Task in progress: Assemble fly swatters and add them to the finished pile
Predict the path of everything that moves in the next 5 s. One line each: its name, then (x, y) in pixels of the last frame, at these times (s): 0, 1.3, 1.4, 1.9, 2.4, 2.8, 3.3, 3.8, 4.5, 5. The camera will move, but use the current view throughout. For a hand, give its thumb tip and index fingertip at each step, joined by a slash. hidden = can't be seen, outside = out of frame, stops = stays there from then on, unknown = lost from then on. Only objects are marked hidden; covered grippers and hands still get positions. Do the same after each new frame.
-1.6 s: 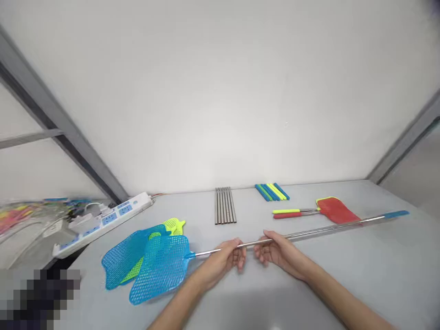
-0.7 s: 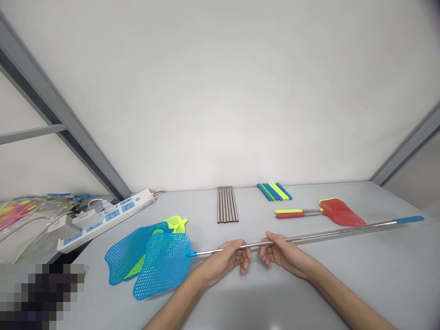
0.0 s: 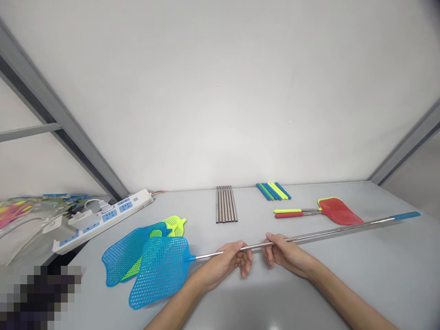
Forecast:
blue fly swatter with extended metal shaft: (262, 245) (261, 249) (261, 250) (260, 251) (259, 254) (260, 251) (276, 231) (273, 238) stops
left hand: (242, 241)/(253, 260) (245, 243)/(243, 263) (245, 244)/(243, 264) (246, 244)/(243, 266) (247, 245)/(248, 269) (248, 241)/(256, 267) (215, 225)/(233, 239) (219, 226)/(227, 235) (226, 230)/(240, 239) (231, 232)/(249, 237)
right hand: (272, 231)/(272, 260) (268, 234)/(266, 266) (268, 234)/(265, 266) (268, 235)/(263, 267) (264, 238)/(259, 275) (262, 236)/(255, 268) (275, 225)/(279, 244) (272, 229)/(275, 254) stops

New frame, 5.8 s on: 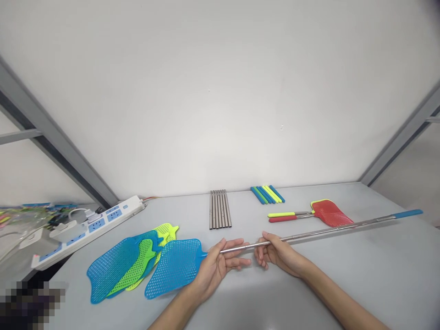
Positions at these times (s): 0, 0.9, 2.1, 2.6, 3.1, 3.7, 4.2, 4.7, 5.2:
blue fly swatter with extended metal shaft: (267, 243) (266, 242) (267, 241) (268, 244) (268, 247) (269, 245) (268, 250) stops
left hand: (226, 238)/(244, 240) (228, 239)/(245, 243) (229, 239)/(245, 243) (229, 242)/(249, 246) (230, 244)/(250, 249) (232, 244)/(252, 249) (232, 245)/(254, 253) (233, 247)/(252, 258) (235, 248)/(244, 264)
right hand: (268, 230)/(263, 257) (264, 230)/(261, 248) (267, 231)/(260, 244) (267, 233)/(265, 255) (265, 236)/(265, 262) (265, 235)/(267, 261) (266, 239)/(265, 265) (264, 241)/(261, 270) (264, 243)/(260, 272)

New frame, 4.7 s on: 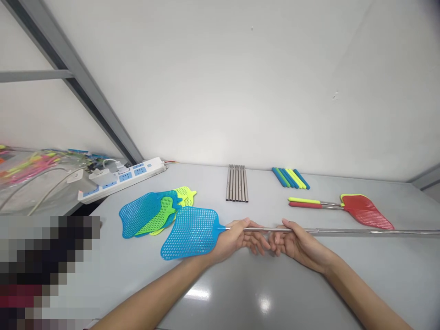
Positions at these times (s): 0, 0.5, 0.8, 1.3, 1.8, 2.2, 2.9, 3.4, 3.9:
left hand: (250, 218)/(269, 233) (252, 220)/(260, 236) (256, 219)/(265, 240) (254, 218)/(268, 239) (256, 220)/(271, 245) (255, 220)/(273, 245) (256, 220)/(270, 245) (255, 220)/(269, 248) (256, 222)/(272, 249)
right hand: (283, 219)/(278, 245) (283, 221)/(276, 247) (284, 219)/(276, 244) (282, 220)/(274, 242) (283, 220)/(274, 240) (283, 219)/(273, 238) (282, 219)/(273, 237) (282, 219)/(273, 237) (285, 219)/(286, 253)

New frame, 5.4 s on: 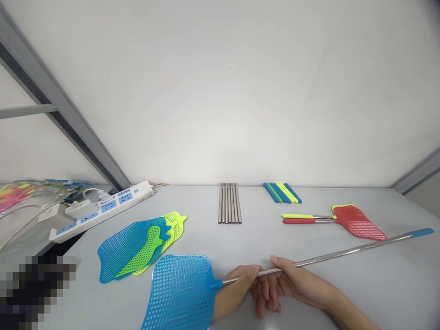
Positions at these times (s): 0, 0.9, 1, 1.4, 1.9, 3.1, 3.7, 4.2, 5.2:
blue fly swatter with extended metal shaft: (285, 268) (284, 266) (285, 266) (284, 266) (284, 263) (293, 243) (301, 238) stops
left hand: (256, 259)/(272, 300) (257, 260)/(264, 287) (257, 260)/(264, 287) (258, 256)/(264, 286) (254, 251)/(263, 280) (193, 220)/(198, 209) (207, 215)/(209, 200) (215, 218)/(213, 204) (229, 228)/(218, 209)
right hand: (276, 248)/(272, 300) (276, 247)/(266, 291) (276, 247)/(265, 292) (274, 249)/(262, 290) (276, 247)/(272, 285) (287, 232)/(285, 250) (296, 227)/(290, 240) (298, 224)/(289, 235) (300, 222)/(288, 236)

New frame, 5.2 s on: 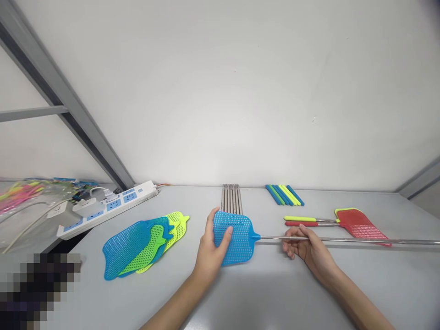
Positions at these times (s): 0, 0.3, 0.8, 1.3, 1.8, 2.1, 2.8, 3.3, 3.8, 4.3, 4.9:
blue fly swatter with extended metal shaft: (307, 239) (308, 240) (309, 240) (311, 241) (313, 245) (311, 245) (310, 245) (310, 244) (310, 242) (313, 239) (320, 237)
left hand: (231, 229)/(220, 210) (232, 231)/(220, 210) (234, 232)/(222, 213) (236, 234)/(223, 214) (239, 238)/(225, 216) (234, 233)/(226, 213) (227, 234)/(238, 247) (228, 230)/(219, 260) (231, 232)/(219, 258) (233, 233)/(234, 262) (229, 229)/(228, 257)
right hand: (302, 225)/(290, 238) (303, 225)/(299, 248) (303, 225)/(302, 251) (302, 226)/(298, 250) (296, 229)/(288, 251) (293, 230)/(285, 250) (291, 231)/(284, 249) (290, 230)/(285, 249) (290, 231)/(285, 246) (296, 226)/(301, 250) (304, 224)/(310, 246)

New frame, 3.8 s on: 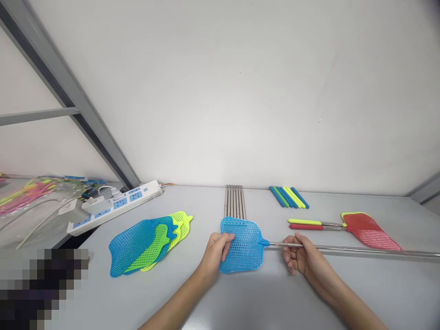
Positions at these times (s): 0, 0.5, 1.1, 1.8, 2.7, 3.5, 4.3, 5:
blue fly swatter with extended metal shaft: (316, 247) (318, 244) (326, 241) (327, 240) (324, 242) (323, 244) (324, 242) (322, 247)
left hand: (234, 234)/(222, 260) (236, 235)/(237, 264) (232, 231)/(231, 259) (226, 228)/(230, 248) (230, 227)/(242, 226) (228, 222)/(233, 221) (239, 233)/(245, 236) (246, 244)/(246, 235)
right hand: (294, 234)/(288, 250) (300, 230)/(306, 255) (309, 227)/(315, 250) (312, 225)/(317, 249) (303, 229)/(311, 254) (301, 230)/(307, 255) (302, 229)/(308, 255) (300, 235)/(308, 262)

